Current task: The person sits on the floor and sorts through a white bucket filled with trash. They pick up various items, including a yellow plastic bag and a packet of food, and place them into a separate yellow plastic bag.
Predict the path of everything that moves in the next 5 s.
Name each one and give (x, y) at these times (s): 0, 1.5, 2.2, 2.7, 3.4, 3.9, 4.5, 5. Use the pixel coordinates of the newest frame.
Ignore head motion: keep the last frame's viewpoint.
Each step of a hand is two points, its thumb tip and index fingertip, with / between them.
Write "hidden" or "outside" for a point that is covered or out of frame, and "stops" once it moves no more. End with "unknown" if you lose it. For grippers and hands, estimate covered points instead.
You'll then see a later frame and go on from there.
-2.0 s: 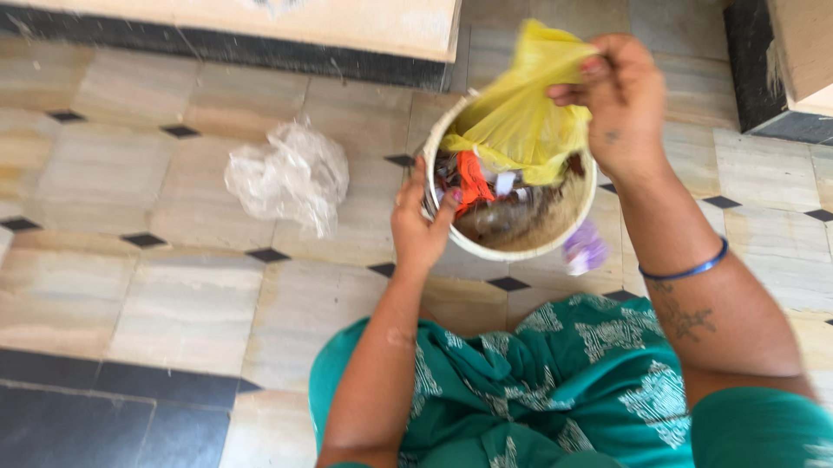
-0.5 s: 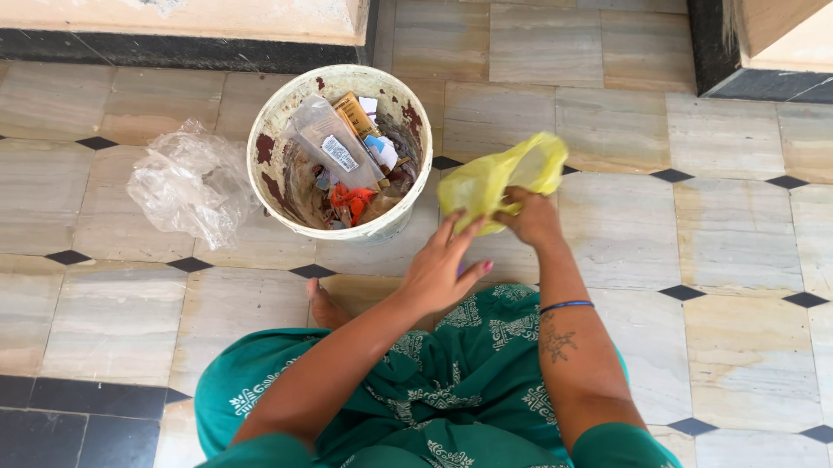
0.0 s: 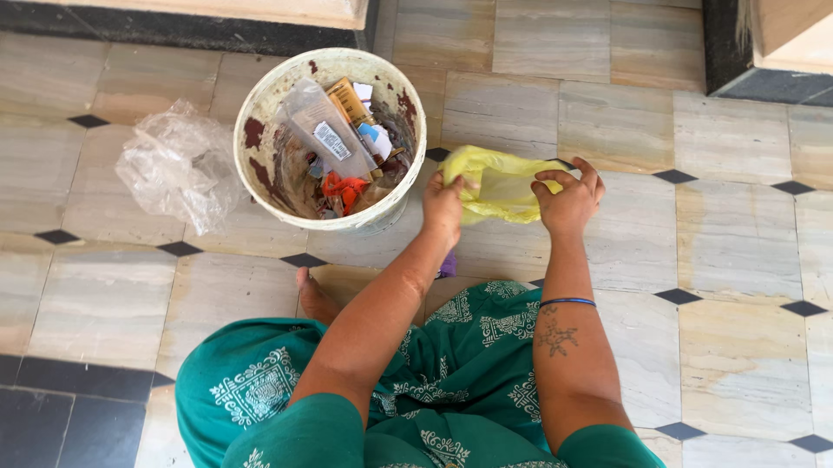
yellow plastic bag: (501, 185) (503, 186) (488, 186) (484, 198) (474, 194) (473, 196) (481, 198) (467, 199)
small purple wrapper: (448, 265) (448, 265) (448, 265) (442, 257) (479, 185) (495, 189) stops
left hand: (463, 174)/(464, 167) (477, 195)/(477, 168) (467, 198)/(467, 188) (450, 272)/(440, 242) (460, 205)/(462, 168) (458, 223)/(465, 169) (468, 201)/(473, 175) (477, 223)/(478, 209)
right hand: (533, 191)/(540, 180) (525, 201)/(533, 168) (509, 205)/(517, 172) (528, 186)/(531, 171) (521, 186)/(520, 177) (511, 206)/(504, 178) (501, 219)/(506, 175) (497, 209)/(492, 187)

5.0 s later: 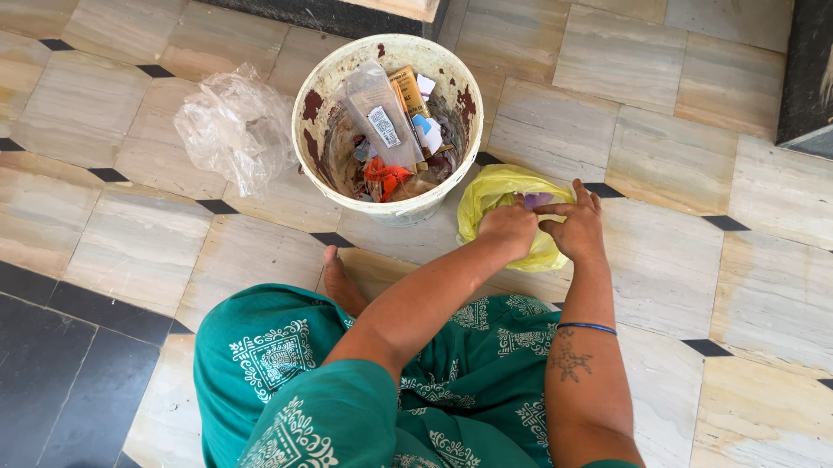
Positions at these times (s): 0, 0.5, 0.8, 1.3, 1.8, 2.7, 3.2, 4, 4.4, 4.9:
yellow plastic bag: (512, 212) (532, 258) (537, 265) (534, 237) (534, 220) (543, 217) (535, 225) (536, 215) (514, 241) (447, 263)
white bucket: (388, 126) (388, 126) (388, 126) (388, 126) (388, 126) (388, 126) (388, 126) (388, 126) (388, 126) (421, 145)
clear plastic pouch with label: (379, 116) (379, 116) (379, 116) (379, 116) (379, 116) (379, 116) (379, 116) (379, 116) (379, 116) (417, 127)
yellow and brown food packet: (407, 92) (407, 92) (407, 92) (407, 92) (407, 92) (407, 92) (407, 92) (407, 92) (407, 92) (450, 104)
left hand: (518, 237)/(521, 224) (475, 322)/(476, 311) (443, 335)/(428, 326) (479, 294)/(478, 287) (500, 224)/(535, 179) (515, 227)/(519, 220) (517, 223)/(521, 217) (553, 266)/(561, 238) (368, 185)/(356, 164) (388, 161)/(359, 132)
right hand: (540, 227)/(539, 204) (549, 222)/(562, 189) (547, 237)/(551, 209) (563, 241)/(559, 222) (550, 264)/(564, 209) (555, 237)/(561, 231) (563, 243)/(557, 230) (586, 221)/(587, 202) (595, 230)/(599, 213) (455, 144)/(459, 106)

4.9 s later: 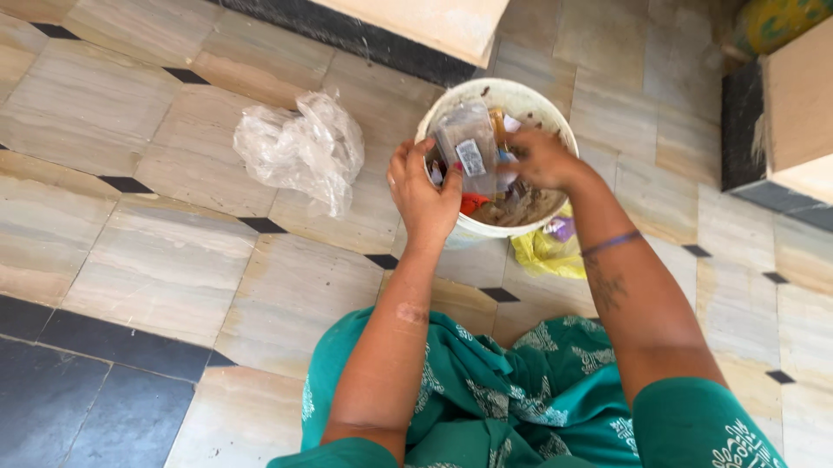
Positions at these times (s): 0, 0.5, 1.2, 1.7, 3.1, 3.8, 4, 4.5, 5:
white bucket: (496, 161) (502, 168) (511, 178) stops
clear plastic pouch with label: (467, 147) (544, 148) (536, 190) (500, 218) (587, 199) (640, 166) (643, 168) (622, 236) (581, 250)
yellow and brown food packet: (498, 130) (506, 114) (523, 142) (501, 148) (459, 117) (466, 123) (469, 128) (461, 143) (454, 144)
left hand: (455, 174)/(433, 144) (463, 165)/(436, 137) (463, 162)/(443, 139) (459, 169)/(422, 134) (438, 163)/(426, 155) (439, 166)/(427, 158) (440, 168)/(428, 162) (427, 172)/(414, 162) (422, 172)/(410, 160)
right hand: (498, 166)/(500, 133) (578, 156)/(580, 148) (592, 184)/(593, 191) (562, 193)/(554, 198) (613, 191)/(620, 197) (631, 191)/(641, 189) (636, 196)/(642, 195) (635, 259)/(641, 247) (565, 262)/(564, 248)

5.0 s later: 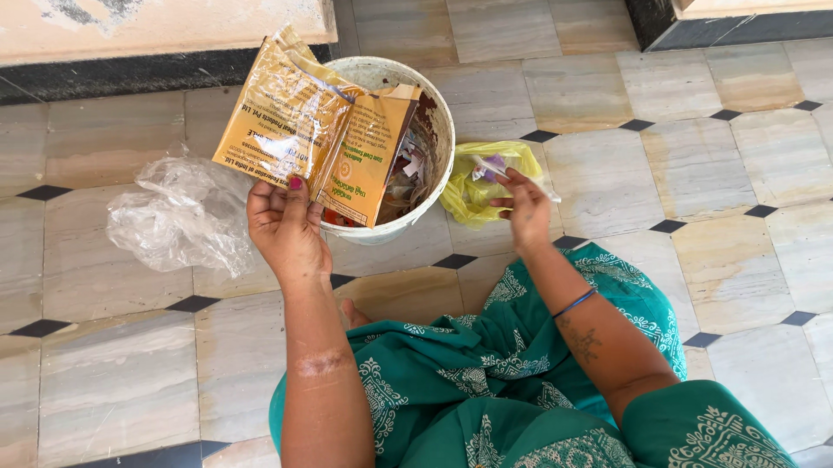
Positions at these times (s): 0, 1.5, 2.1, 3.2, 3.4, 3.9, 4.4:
clear plastic pouch with label: (514, 175) (483, 149) hidden hidden hidden hidden hidden
yellow and brown food packet: (319, 133) (495, 224) (507, 167) (500, 162) (454, 138) (447, 133) (449, 132)
left hand: (297, 181)/(278, 174) (453, 220)/(434, 197) (489, 249)/(484, 230) (430, 223)/(430, 218) (379, 209)/(377, 204) (365, 205)/(367, 199) (366, 206)/(368, 200)
right hand: (512, 188)/(507, 171) (516, 200)/(510, 192) (539, 168)/(537, 169) (534, 175)/(530, 169) (536, 175)/(534, 169) stops

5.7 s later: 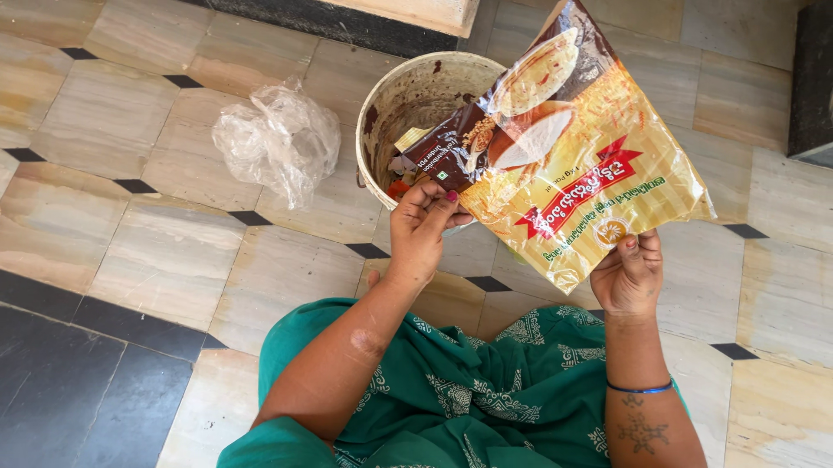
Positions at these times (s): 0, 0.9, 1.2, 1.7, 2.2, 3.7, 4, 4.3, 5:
yellow and brown food packet: (557, 153) (555, 155) (555, 158) (555, 161) (552, 163) (584, 200) (589, 204) (591, 209) (573, 238)
left hand: (449, 196)/(452, 188) (447, 200)/(449, 192) (448, 200)/(449, 193) (446, 201)/(448, 193) (446, 202)/(449, 194) (486, 239)/(488, 228) (502, 260)/(514, 245) (507, 269)/(516, 256) (523, 300)/(518, 293)
right hand: (628, 238)/(631, 215) (629, 244)/(634, 222) (629, 248)/(633, 224) (628, 255)/(633, 222) (631, 256)/(634, 223) (622, 236)/(627, 232) (632, 235)/(628, 231) (648, 247)/(623, 223) (581, 269)/(581, 241)

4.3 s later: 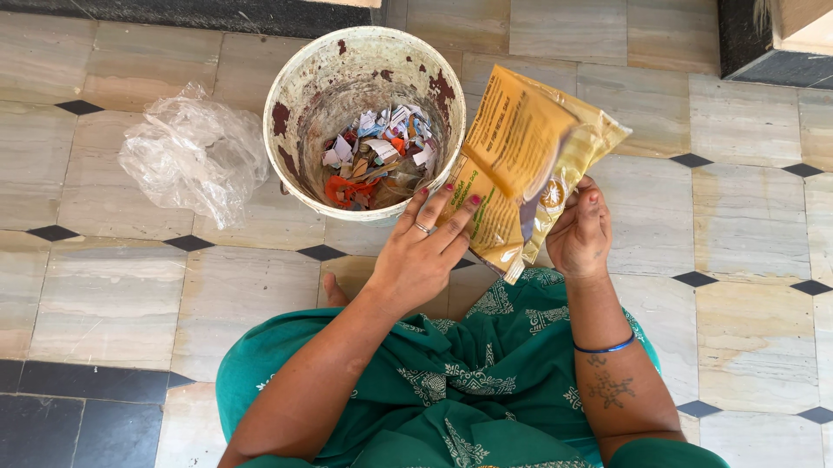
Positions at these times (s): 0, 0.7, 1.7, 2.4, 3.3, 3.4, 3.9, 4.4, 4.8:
yellow and brown food packet: (531, 166) (520, 198) (542, 185) (526, 246) (475, 231) (473, 230) (531, 169) (521, 163) (521, 169)
left hand: (456, 246)/(464, 230) (481, 273)/(474, 266) (468, 243)/(478, 224) (460, 255)/(457, 253) (464, 241)/(456, 234) (466, 239)/(455, 232) (474, 248)/(471, 201) (461, 262)/(461, 218) (485, 220)/(461, 187)
right hand: (594, 195)/(568, 173) (534, 229)/(530, 200) (556, 211)/(561, 186) (549, 230)/(528, 208) (470, 281)/(477, 199) (464, 266)/(470, 201) (535, 197)/(539, 185) (532, 191)/(542, 177) (541, 193)/(546, 165)

